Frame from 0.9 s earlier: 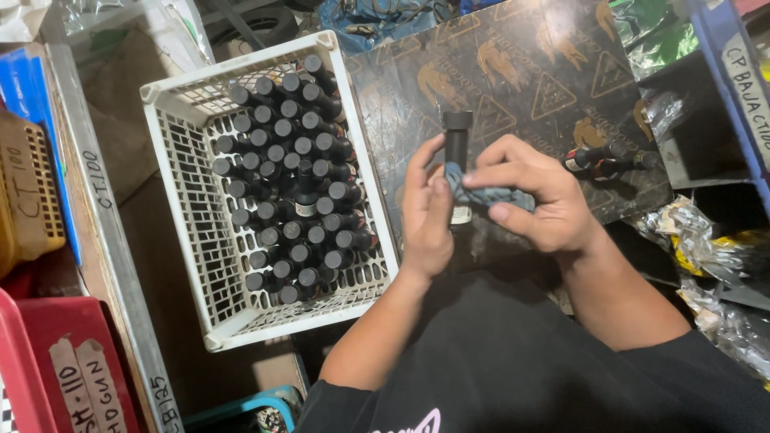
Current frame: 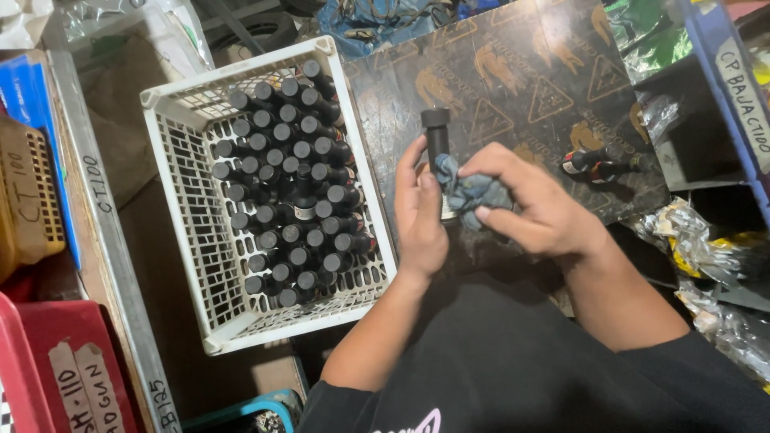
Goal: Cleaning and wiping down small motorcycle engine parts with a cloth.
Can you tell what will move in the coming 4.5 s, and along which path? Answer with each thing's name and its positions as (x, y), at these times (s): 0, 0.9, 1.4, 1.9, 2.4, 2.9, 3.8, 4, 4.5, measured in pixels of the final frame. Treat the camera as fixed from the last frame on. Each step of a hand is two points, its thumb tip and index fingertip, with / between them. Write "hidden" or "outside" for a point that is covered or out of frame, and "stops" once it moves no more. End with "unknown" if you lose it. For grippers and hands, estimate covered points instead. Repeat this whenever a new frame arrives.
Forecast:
small black bottle with label: (440, 166) (475, 176) (469, 169) (451, 163) (452, 179) (460, 183) (506, 168) (538, 169) (517, 155)
blue-grey cloth: (473, 192) (484, 177) (475, 165) (476, 168) (472, 151) (483, 140) (517, 144) (553, 124) (525, 131)
left hand: (425, 179)/(429, 139) (463, 189)/(477, 156) (454, 187)/(461, 142) (430, 178)/(436, 133) (458, 183)/(454, 144) (466, 188)/(468, 161) (509, 176)/(507, 141) (550, 174)/(544, 139) (520, 160)/(516, 128)
right hand: (480, 208)/(458, 173) (490, 187)/(489, 159) (484, 175)/(484, 150) (464, 215)/(477, 192) (465, 192)/(484, 170) (477, 168)/(493, 153) (512, 193)/(525, 172) (553, 155)/(562, 133) (526, 193)/(536, 168)

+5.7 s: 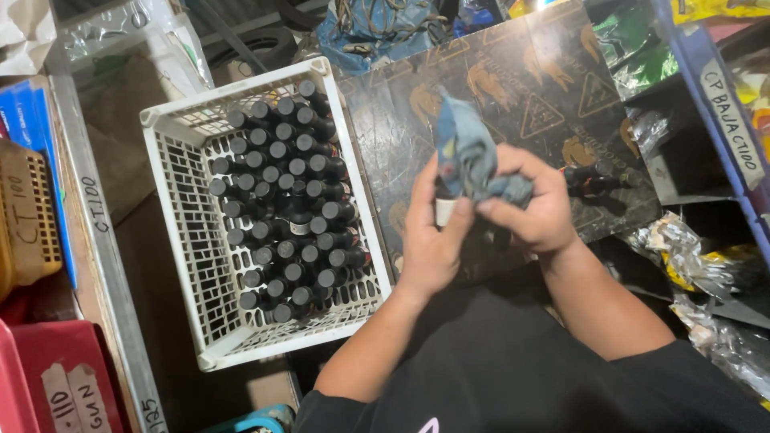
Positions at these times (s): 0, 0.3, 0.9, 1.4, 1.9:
small black bottle with label: (448, 183) (457, 187) (452, 170) (463, 188) (483, 177)
blue-grey cloth: (473, 156) (469, 157) (476, 201) (493, 164) (517, 160)
left hand: (471, 196)/(447, 146) (443, 188)/(458, 157) (436, 185)/(450, 154) (474, 195)/(468, 164) (462, 188)/(473, 156)
right hand: (473, 208)/(484, 184) (475, 198)/(485, 163) (460, 232)/(471, 209) (480, 178)/(484, 170) (502, 144)/(497, 153)

